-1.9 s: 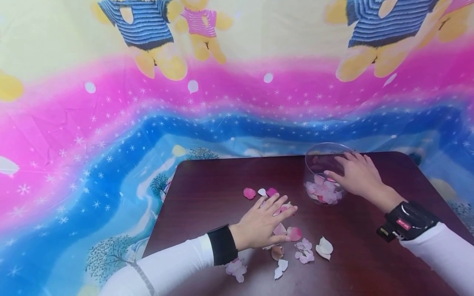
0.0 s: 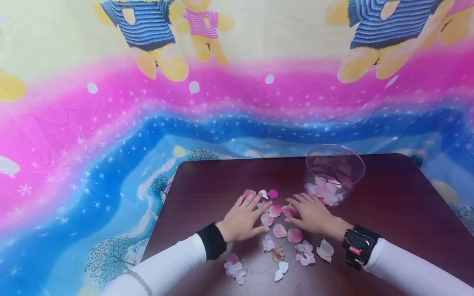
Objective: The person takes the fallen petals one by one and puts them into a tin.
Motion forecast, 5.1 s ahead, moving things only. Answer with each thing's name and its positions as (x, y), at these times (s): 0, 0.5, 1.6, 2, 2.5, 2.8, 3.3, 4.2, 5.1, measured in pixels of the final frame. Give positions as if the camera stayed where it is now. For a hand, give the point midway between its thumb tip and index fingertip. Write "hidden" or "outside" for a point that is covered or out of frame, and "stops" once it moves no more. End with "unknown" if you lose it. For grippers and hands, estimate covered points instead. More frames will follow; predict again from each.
pink and cream rose petal: (289, 211) (288, 212) (289, 213) (286, 202) (289, 192) (290, 193) (299, 191) (325, 198) (342, 169)
left hand: (271, 217) (285, 230) (282, 233) (276, 214) (267, 200) unknown
right hand: (288, 211) (287, 213) (294, 215) (292, 205) (292, 194) (292, 195) (301, 193) (328, 201) (340, 171)

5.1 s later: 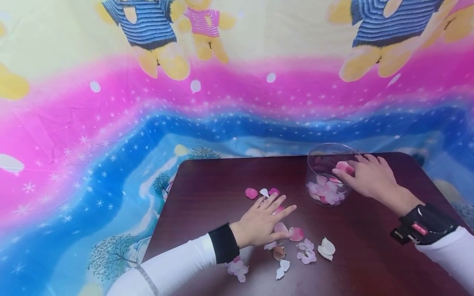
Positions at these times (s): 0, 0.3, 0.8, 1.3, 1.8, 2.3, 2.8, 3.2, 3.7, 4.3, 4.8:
deep pink rose petal: (251, 193) (251, 193) (251, 193) (251, 193) (251, 193) (251, 193) (251, 193) (251, 193) (251, 194) (265, 184) (276, 188)
right hand: (342, 170) (337, 168) (310, 185) (283, 208) (274, 215) (272, 214) (268, 213) (265, 208) (265, 207) (275, 186) (274, 189)

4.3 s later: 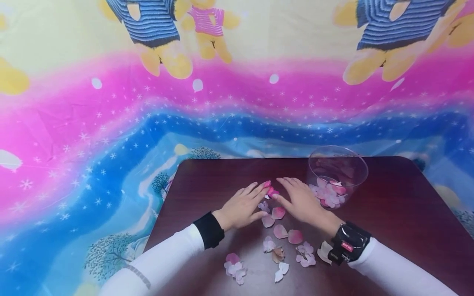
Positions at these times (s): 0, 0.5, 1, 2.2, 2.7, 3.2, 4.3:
deep pink rose petal: (267, 185) (278, 189) (278, 196) (279, 204) (299, 199) (312, 202) (325, 196)
left hand: (269, 202) (276, 211) unknown
right hand: (276, 188) (275, 190) (277, 193) (281, 202) (301, 198) (315, 199) (331, 179)

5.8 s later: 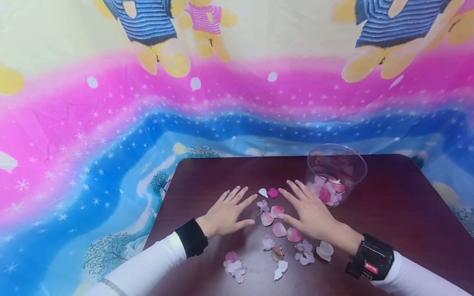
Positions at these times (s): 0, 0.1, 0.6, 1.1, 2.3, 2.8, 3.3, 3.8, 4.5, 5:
lilac and pink petal cluster: (234, 266) (234, 266) (234, 266) (237, 270) (246, 238) (265, 206) (267, 205) (267, 204) (274, 199) (277, 200)
left hand: (256, 209) (256, 213) (243, 249) (237, 261) (242, 232) (259, 204) (268, 204) (267, 205) (270, 200) (270, 201)
right hand: (279, 204) (277, 208) (260, 233) (248, 252) (253, 226) (264, 202) (269, 203) (269, 205) (278, 201) (276, 198)

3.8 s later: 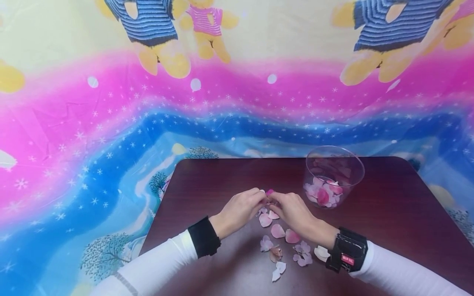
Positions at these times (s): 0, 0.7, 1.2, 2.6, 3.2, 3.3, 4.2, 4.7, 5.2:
lilac and pink petal cluster: (266, 205) (273, 200) (276, 200) (331, 172) hidden hidden hidden hidden hidden
right hand: (268, 206) (276, 202) (274, 199) (331, 168) (324, 174) (324, 174) (302, 186) (288, 204) (285, 215)

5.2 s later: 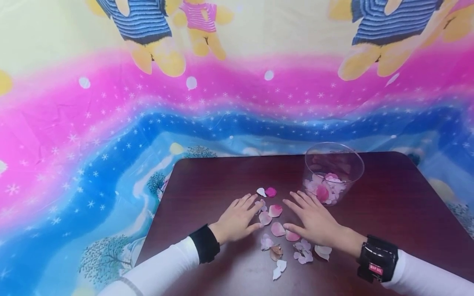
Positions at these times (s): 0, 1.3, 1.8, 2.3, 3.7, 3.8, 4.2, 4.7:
small pale lilac blossom: (261, 206) (259, 195) (265, 190) (274, 201) (275, 202) (277, 201) (287, 196) (309, 172)
left hand: (264, 215) (262, 208) (267, 205) (273, 218) (261, 210) (262, 210) (276, 208) unknown
right hand: (284, 213) (274, 212) (279, 196) (275, 202) (280, 204) (282, 203) (292, 196) (316, 172)

